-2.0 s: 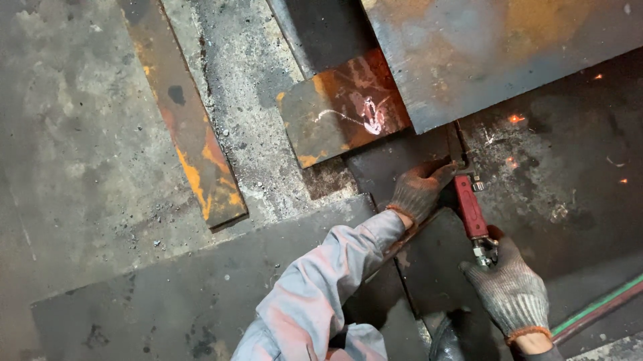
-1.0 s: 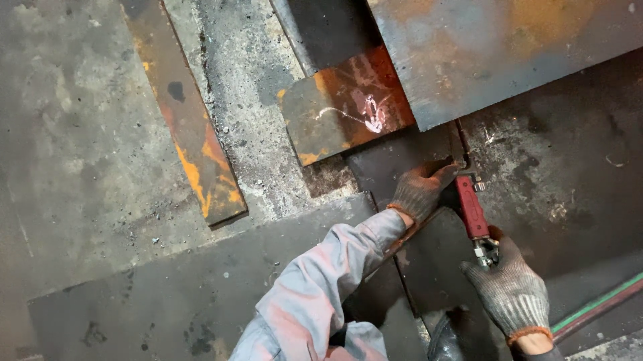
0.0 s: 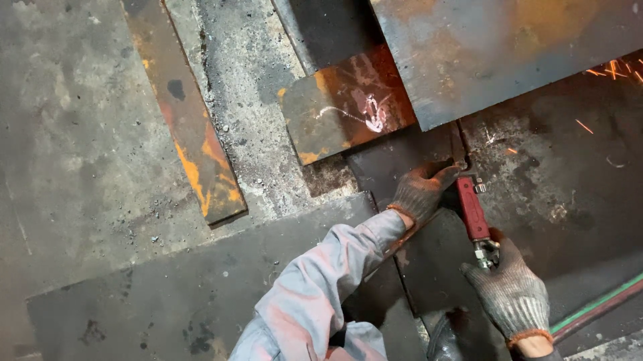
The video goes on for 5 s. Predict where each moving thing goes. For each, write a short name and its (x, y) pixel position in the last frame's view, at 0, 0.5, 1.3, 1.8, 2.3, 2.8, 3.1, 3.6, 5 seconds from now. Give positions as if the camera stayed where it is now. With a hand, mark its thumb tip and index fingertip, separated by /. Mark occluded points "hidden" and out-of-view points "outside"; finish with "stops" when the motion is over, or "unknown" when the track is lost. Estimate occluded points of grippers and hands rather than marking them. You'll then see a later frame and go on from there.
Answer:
left hand: (432, 191)/(449, 162) (445, 186)/(454, 161) (441, 186)/(453, 165) (455, 175)/(453, 171) (453, 178)/(455, 170) (454, 177)/(447, 177) (436, 186)/(456, 166) (439, 188)/(453, 166) (435, 183)/(459, 164)

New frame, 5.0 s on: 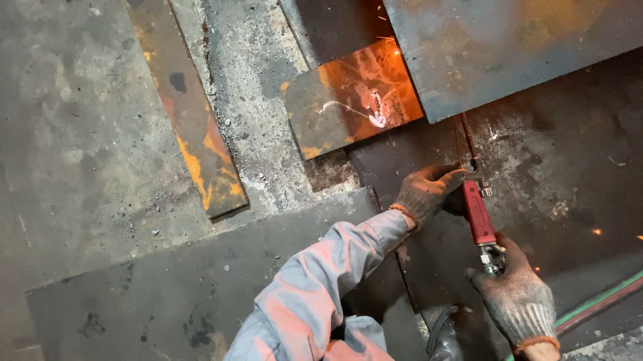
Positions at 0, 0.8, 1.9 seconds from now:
left hand: (439, 181)/(463, 162) (456, 175)/(460, 172) (458, 176)/(459, 172)

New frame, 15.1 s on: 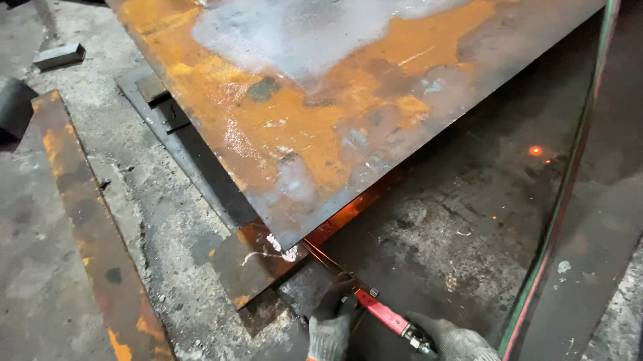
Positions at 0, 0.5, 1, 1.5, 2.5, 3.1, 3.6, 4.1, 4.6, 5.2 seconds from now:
red-handled gas cutting torch: (376, 308) (402, 294) (397, 254) (386, 246) (374, 244) stops
left hand: (356, 295)/(355, 281) (371, 284)/(366, 281) (371, 233)/(371, 246) (361, 227)/(364, 235) (352, 224)/(356, 224) (351, 232)/(353, 232) (350, 232)/(354, 232) (350, 229)/(352, 231) (351, 229)/(353, 233) (358, 244)/(354, 236)
right hand: (418, 352)/(412, 307) (441, 346)/(446, 300) (421, 298)/(432, 266) (404, 292)/(421, 259) (383, 290)/(402, 259) (382, 296)/(399, 265) (379, 295)/(398, 264) (380, 297)/(396, 263) (381, 298)/(399, 268) (377, 293)/(396, 262)

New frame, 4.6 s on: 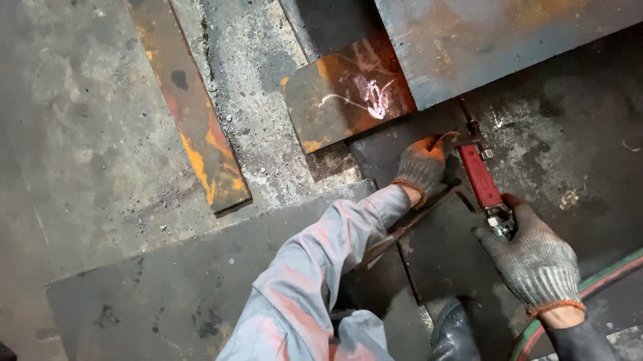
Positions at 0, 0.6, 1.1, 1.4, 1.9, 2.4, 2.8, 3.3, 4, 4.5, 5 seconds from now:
left hand: (448, 137)/(444, 141) (443, 155)/(439, 144) (452, 136)/(443, 147) (449, 136)/(443, 148) (451, 134)/(443, 147) (452, 133)/(445, 146) (451, 137)/(442, 141) (442, 150)/(436, 152) (452, 140)/(444, 151) (462, 149)/(451, 143) (458, 140)/(446, 148)

